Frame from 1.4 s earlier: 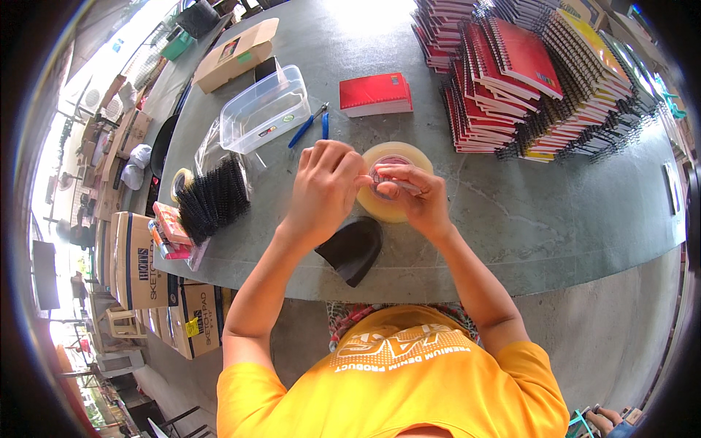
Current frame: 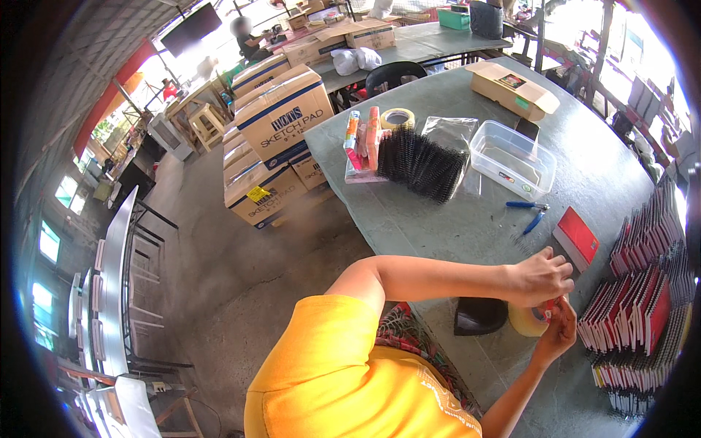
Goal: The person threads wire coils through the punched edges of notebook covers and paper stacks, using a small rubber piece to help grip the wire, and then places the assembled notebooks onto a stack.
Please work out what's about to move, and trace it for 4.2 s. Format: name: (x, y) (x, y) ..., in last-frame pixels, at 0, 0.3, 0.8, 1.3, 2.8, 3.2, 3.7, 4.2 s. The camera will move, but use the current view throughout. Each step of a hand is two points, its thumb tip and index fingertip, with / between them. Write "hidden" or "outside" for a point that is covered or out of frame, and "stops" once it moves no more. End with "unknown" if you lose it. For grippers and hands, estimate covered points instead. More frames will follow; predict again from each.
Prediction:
red-covered notebook: (549, 309) (548, 309) (545, 306) (544, 318) hidden (664, 312) (661, 291) (661, 291)
black spiral wire coil: hidden hidden (549, 297) (537, 285) (684, 215) (674, 245) (658, 279) (658, 279)
red unbound notebook: (578, 233) (578, 233) (578, 233) (578, 233) (578, 233) (578, 233) (582, 241) (563, 300)
left hand: (548, 298)/(554, 290) (547, 296)/(553, 287) (543, 294)/(550, 283) (546, 314)/(557, 306) (668, 227)/(679, 218) (656, 319)/(662, 293) (596, 244)/(600, 227) (562, 283)/(571, 273)
right hand: (554, 309)/(562, 297) (555, 310)/(562, 297) (550, 312)/(560, 301) (541, 321)/(545, 317) (637, 319)/(650, 315) (653, 331)/(656, 327) (653, 329)/(669, 320) (576, 297)/(585, 284)

